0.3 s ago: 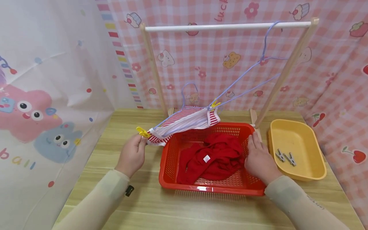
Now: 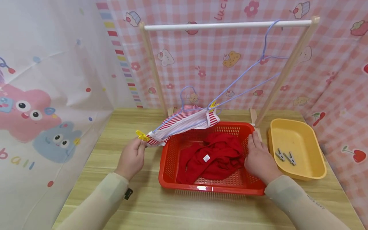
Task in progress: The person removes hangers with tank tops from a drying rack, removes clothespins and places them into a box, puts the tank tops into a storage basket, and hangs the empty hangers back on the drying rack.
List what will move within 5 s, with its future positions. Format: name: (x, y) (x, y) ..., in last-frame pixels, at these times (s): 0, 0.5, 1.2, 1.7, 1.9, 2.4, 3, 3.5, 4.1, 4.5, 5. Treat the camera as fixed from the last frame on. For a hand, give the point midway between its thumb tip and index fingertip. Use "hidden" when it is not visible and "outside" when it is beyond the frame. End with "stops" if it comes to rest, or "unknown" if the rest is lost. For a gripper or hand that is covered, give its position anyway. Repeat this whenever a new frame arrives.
purple wire hanger: (183, 112) (186, 119) (190, 123) (196, 127) (201, 127) (208, 127) (217, 129) (216, 135) (213, 136) stops
red and white striped tank top: (185, 120) (186, 121) (187, 122) (188, 123) (190, 123) (194, 124) (200, 127) stops
yellow clothespin: (142, 136) (144, 141) (145, 144) (150, 144) (152, 144) (158, 143) (164, 144) (165, 146) stops
yellow clothespin: (213, 106) (216, 109) (219, 112) (227, 117) (231, 119) (239, 120) (253, 123) (251, 129) (250, 131) (247, 131) (246, 130)
left hand: (148, 140) (149, 145) (150, 148) (155, 146) (158, 145) (164, 144) (169, 146) (170, 148) (168, 151) (168, 151) (165, 153)
right hand: (245, 143) (245, 144) (245, 144) (245, 144) (245, 144) (245, 144) (249, 141) (267, 119) (234, 113) (227, 122) (226, 123)

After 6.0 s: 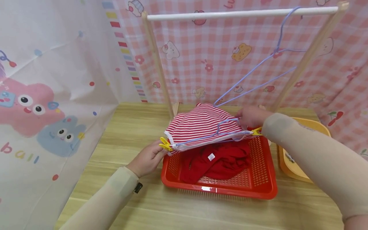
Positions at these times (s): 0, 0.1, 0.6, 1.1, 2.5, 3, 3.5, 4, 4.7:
purple wire hanger: (218, 134) (217, 134) (218, 129) (220, 133) (225, 144) stops
red and white striped tank top: (206, 127) (206, 127) (208, 125) (214, 128) (217, 132) (217, 132) (219, 128) (220, 132) (219, 133)
yellow clothespin: (256, 132) (257, 132) (258, 126) (269, 132) (269, 144) (270, 143) stops
right hand: (232, 121) (233, 120) (233, 109) (245, 121) (230, 126) (231, 116) (237, 108) (242, 121) (235, 116)

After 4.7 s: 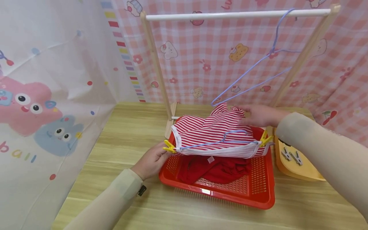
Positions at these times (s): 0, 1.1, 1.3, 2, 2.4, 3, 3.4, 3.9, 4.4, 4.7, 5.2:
right hand: (232, 115) (236, 113) (240, 109) (238, 120) (237, 123) (237, 126) (241, 124) (239, 119) (244, 124) (245, 123) (239, 116)

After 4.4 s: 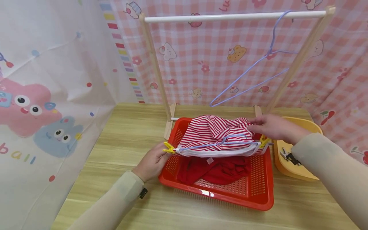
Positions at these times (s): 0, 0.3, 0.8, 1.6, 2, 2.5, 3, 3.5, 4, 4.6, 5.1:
yellow clothespin: (264, 141) (263, 141) (261, 135) (261, 132) (262, 136) (262, 136) (262, 137) (263, 137) hidden hidden hidden
right hand: (243, 125) (243, 123) (238, 117) (231, 118) (228, 121) (226, 121) (225, 130) (225, 124) (220, 128) (221, 129) unknown

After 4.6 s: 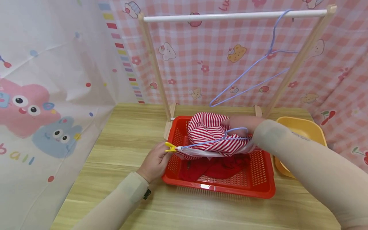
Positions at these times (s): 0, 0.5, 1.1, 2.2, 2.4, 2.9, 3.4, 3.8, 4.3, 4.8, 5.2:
purple wire hanger: (223, 140) (223, 140) (223, 142) (221, 143) (220, 143) (218, 139) (216, 134) (214, 133) stops
red and white striped tank top: (216, 137) (216, 137) (217, 140) (219, 145) (219, 145) (218, 144) (217, 144) stops
yellow clothespin: (171, 148) (171, 147) (171, 148) (168, 148) (167, 148) (165, 146) (164, 143) stops
yellow clothespin: hidden hidden (262, 140) (262, 149) (261, 149) (260, 147) (258, 142) (257, 138) stops
left hand: (176, 149) (176, 149) (176, 149) (173, 150) (172, 149) (170, 147) stops

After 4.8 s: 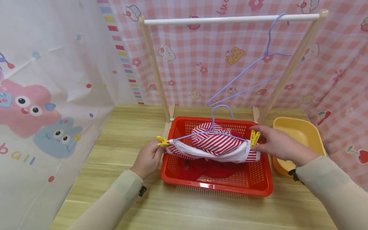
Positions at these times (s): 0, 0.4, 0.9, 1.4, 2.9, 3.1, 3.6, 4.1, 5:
yellow clothespin: (163, 141) (163, 141) (164, 142) (166, 146) (166, 150) stops
yellow clothespin: (254, 137) (254, 137) (253, 135) (248, 133) (252, 136) (252, 136) (255, 135) (266, 133) (291, 138)
right hand: (246, 138) (245, 139) (245, 137) (242, 131) (244, 136) (246, 136) (249, 136) (259, 134) (280, 137)

